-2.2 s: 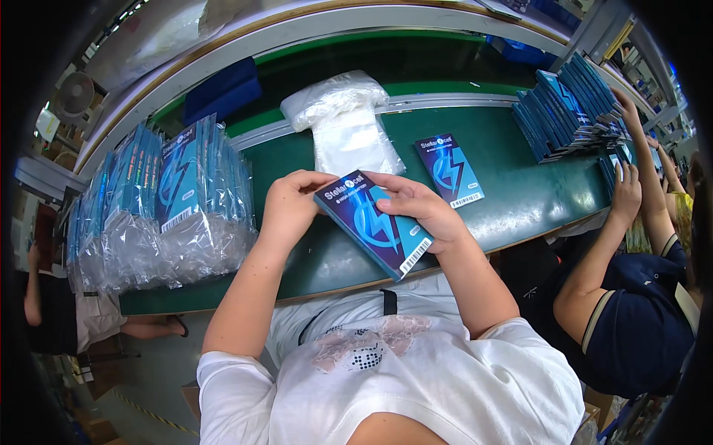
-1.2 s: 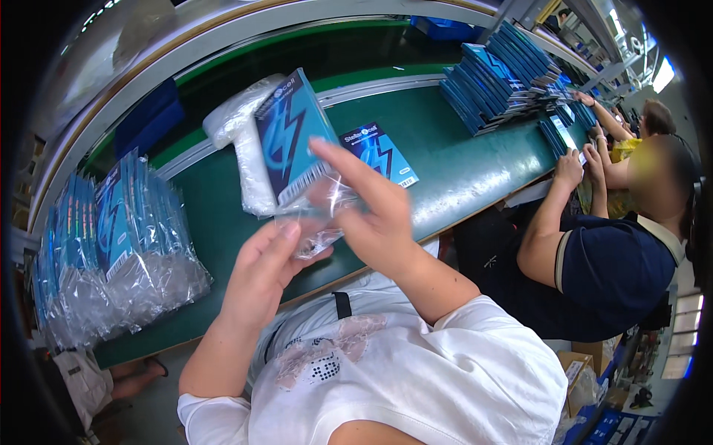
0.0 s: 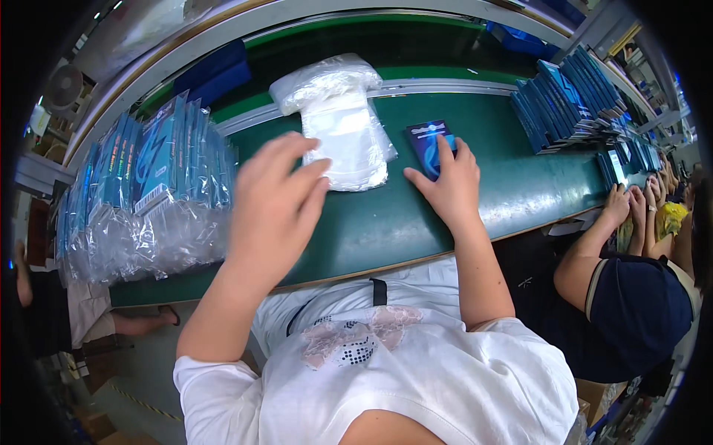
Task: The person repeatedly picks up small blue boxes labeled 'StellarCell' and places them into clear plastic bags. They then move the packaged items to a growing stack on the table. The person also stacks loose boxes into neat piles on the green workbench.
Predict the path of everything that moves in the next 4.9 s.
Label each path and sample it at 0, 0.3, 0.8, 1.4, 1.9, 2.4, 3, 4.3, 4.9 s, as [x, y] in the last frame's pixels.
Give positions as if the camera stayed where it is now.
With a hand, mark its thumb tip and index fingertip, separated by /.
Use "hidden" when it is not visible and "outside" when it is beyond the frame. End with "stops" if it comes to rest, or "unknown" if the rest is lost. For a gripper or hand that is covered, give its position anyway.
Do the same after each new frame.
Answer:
blue StellarCell box: [435, 150] [441, 158] [338, 189] [359, 170] [355, 158] [366, 186] [144, 146] [145, 160] [145, 160]
clear plastic bag: [343, 145] [346, 144] [347, 129] [348, 142] [350, 154] [357, 200] [151, 173] [149, 185] [149, 185]
left hand: [301, 177]/[303, 149] [321, 163]/[333, 152] [312, 150]/[317, 141] [322, 168]/[327, 149] [342, 167]/[355, 151] [350, 180]/[371, 171] [190, 156]/[150, 134] [295, 253]/[292, 250] [275, 261]/[273, 260]
right hand: [419, 167]/[445, 136] [442, 159]/[456, 133] [351, 170]/[330, 150] [371, 156]/[377, 156] [360, 194]/[376, 135] [324, 277]/[307, 239] [308, 219]/[298, 197] [221, 137]/[218, 150] [264, 160]/[262, 182]

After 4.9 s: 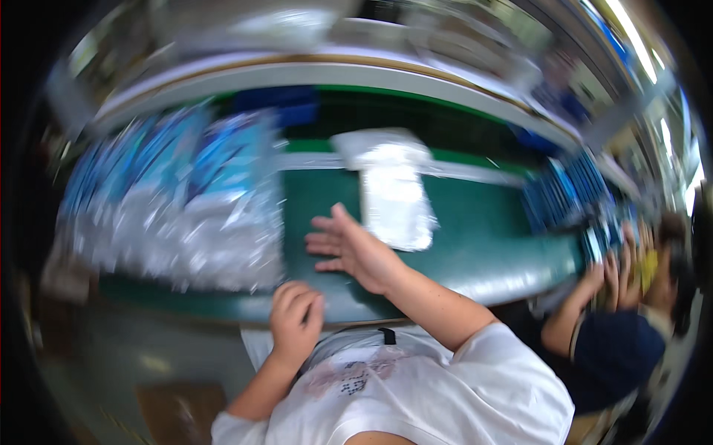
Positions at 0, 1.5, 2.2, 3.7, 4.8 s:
double stack of blue boxes: [560, 195] [574, 203] [575, 202] [573, 225] [573, 225]
blue StellarCell box: hidden hidden hidden [546, 233] [565, 206]
blue StellarCell box: hidden [575, 161] [574, 173] [548, 169] [560, 184]
left hand: [319, 300]/[318, 298] [517, 186]/[497, 187] [530, 181]/[524, 190] [487, 206]/[469, 197] [564, 184]/[561, 174]
right hand: [344, 206]/[316, 224] [567, 219]/[547, 217] [556, 219]/[547, 208] [535, 241]/[543, 235] [582, 190]/[575, 179]

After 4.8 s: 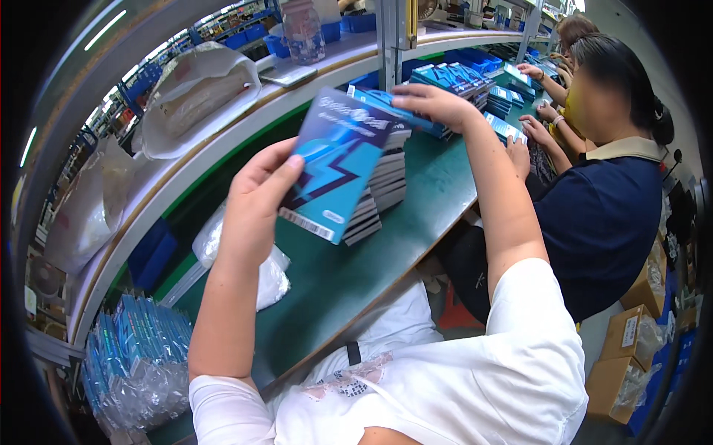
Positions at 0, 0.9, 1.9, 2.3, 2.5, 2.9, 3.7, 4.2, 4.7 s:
double stack of blue boxes: [377, 184] [377, 184] [377, 184] [377, 184] [377, 184] [377, 184] [353, 174] [345, 179] [330, 192]
blue StellarCell box: [334, 165] [355, 107] [368, 110] [358, 107] [357, 109] [358, 107] [360, 103] [360, 110] [354, 128]
left hand: [298, 157]/[307, 140] [359, 76]/[358, 80] [335, 81]/[350, 91] [318, 83]/[325, 97] [318, 85]/[322, 93] [310, 87]/[305, 104] [283, 178]/[324, 174] [283, 159]/[323, 164] [286, 142]/[320, 162]
right hand: [396, 102]/[394, 95] [407, 93]/[394, 105] [389, 73]/[365, 99] [367, 73]/[353, 99] [357, 73]/[347, 100] [376, 67]/[355, 104] [373, 130]/[368, 146] [378, 132]/[365, 149] [393, 149]/[363, 164]

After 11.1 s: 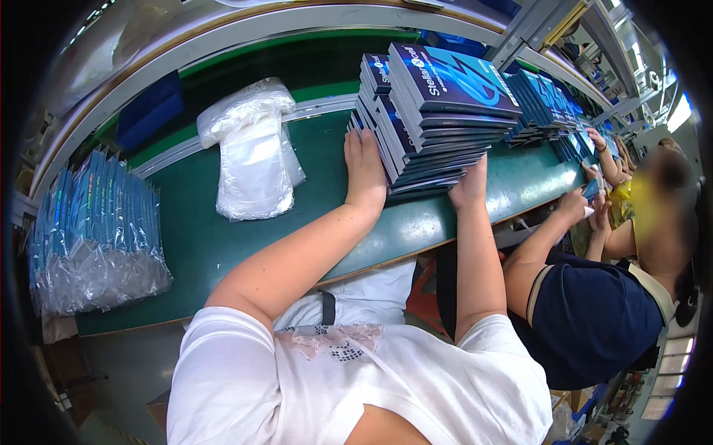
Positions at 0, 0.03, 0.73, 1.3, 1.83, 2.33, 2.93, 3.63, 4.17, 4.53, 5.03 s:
blue StellarCell box: [455, 80] [454, 82] [443, 77] [440, 79] [430, 81] [442, 93] [461, 87] [461, 75] [457, 75] [443, 49] [295, 225]
left hand: [358, 132]/[356, 129] [356, 132]/[354, 130] [369, 82]/[379, 87] [353, 88]/[383, 91] [345, 177]/[348, 178] [432, 201]/[443, 206] [396, 193]/[406, 207] [369, 155]/[375, 180] [240, 208]/[245, 190] [242, 211]/[248, 197] [240, 187]/[244, 172]

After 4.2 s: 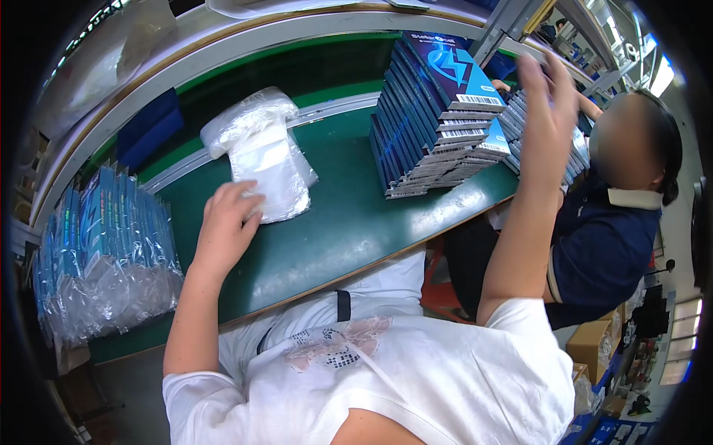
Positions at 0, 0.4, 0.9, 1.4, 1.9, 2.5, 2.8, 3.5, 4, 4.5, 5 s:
blue StellarCell box: hidden hidden [95, 225] [95, 225] [95, 225] [95, 225] [95, 225] [95, 225] [95, 225] [121, 187] [107, 199]
clear plastic bag: hidden hidden [97, 248] [97, 248] [97, 248] [97, 248] [97, 248] [97, 248] [97, 248] [128, 219] [120, 239]
blue StellarCell box: [452, 71] [437, 49] [319, 220] [283, 226] [287, 217] [264, 210] [249, 156] [200, 232] [194, 247] hidden hidden
clear plastic bag: [269, 176] [269, 176] [264, 182] [269, 165] [272, 161] [240, 179] [265, 174] [200, 247] [206, 280] stops
left hand: [257, 213]/[260, 195] [258, 217]/[263, 202] [255, 193]/[259, 177] [239, 185]/[241, 180] [240, 197]/[243, 190] [246, 201]/[250, 186] [287, 228]/[308, 213] [245, 244]/[225, 217] [249, 258]/[238, 233] [122, 352]/[115, 352] [123, 307]/[97, 328]
right hand: [521, 64]/[533, 56] [423, 66]/[461, 43] [334, 205]/[314, 195] [288, 213]/[268, 193] [286, 206]/[284, 179] [282, 240]/[291, 196] [336, 194]/[319, 174] [272, 251]/[257, 222] [313, 141]/[286, 109] [166, 203]/[162, 215] [169, 200]/[167, 209]

